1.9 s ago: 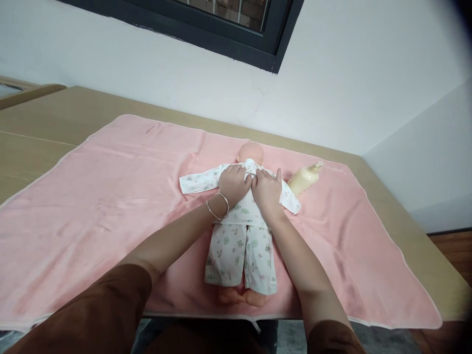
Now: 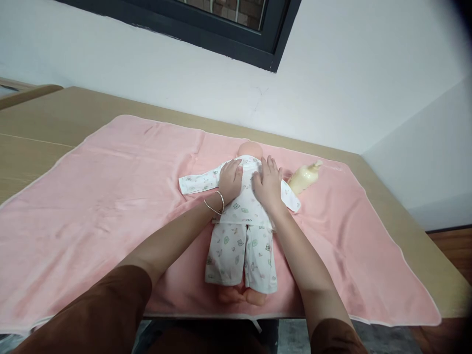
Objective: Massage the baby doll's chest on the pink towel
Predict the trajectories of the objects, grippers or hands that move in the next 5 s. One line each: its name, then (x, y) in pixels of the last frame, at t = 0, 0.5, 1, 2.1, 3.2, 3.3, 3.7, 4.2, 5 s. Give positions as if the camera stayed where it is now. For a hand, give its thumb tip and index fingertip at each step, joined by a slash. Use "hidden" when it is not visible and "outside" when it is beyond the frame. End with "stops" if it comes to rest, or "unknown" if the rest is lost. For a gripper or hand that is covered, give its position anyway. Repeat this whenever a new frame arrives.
left hand: (240, 167)/(244, 161) (241, 170)/(244, 160) (242, 169)/(244, 162) (293, 159)/(306, 163) (263, 171)/(280, 175) (266, 168)/(283, 166) (257, 152)/(276, 154) (282, 185)/(295, 173) (278, 183)/(295, 174)
right hand: (257, 174)/(260, 159) (248, 178)/(247, 164) (247, 179)/(244, 167) (315, 174)/(316, 155) (287, 168)/(287, 152) (268, 169)/(268, 149) (241, 212)/(264, 165) (271, 229)/(298, 164) (273, 212)/(298, 162)

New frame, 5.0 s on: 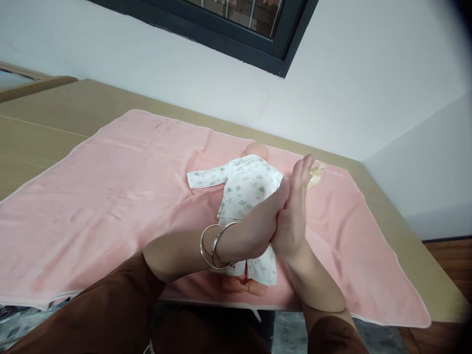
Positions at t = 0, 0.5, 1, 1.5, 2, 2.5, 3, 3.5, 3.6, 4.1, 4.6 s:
left hand: (286, 178)/(301, 171) (251, 146)/(271, 150) (244, 147)/(251, 146) (253, 161)/(254, 159) (248, 160)/(253, 166) (251, 164)/(253, 163) (251, 168)/(253, 162) stops
right hand: (283, 202)/(308, 159) (232, 231)/(240, 180) (251, 182)/(247, 169) (256, 175)/(258, 165) (254, 176)/(253, 164) (254, 174)/(256, 164) (256, 172)/(264, 162) stops

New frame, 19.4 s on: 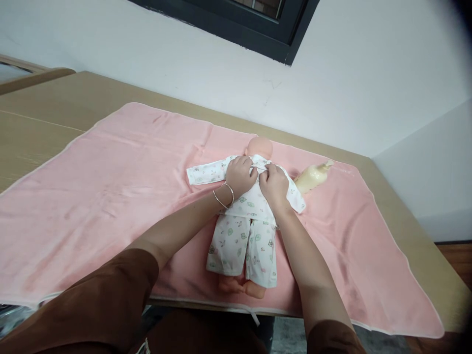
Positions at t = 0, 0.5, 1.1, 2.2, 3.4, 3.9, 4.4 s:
left hand: (253, 168)/(254, 167) (254, 168)/(259, 160) (255, 168)/(257, 159) (255, 168)/(257, 160) (253, 164)/(253, 155) (252, 164)/(253, 156) (280, 174)/(282, 165)
right hand: (267, 172)/(264, 166) (265, 173)/(262, 160) (266, 173)/(263, 160) (265, 172)/(263, 160) (261, 170)/(263, 154) (255, 177)/(257, 163) (306, 171)/(311, 155)

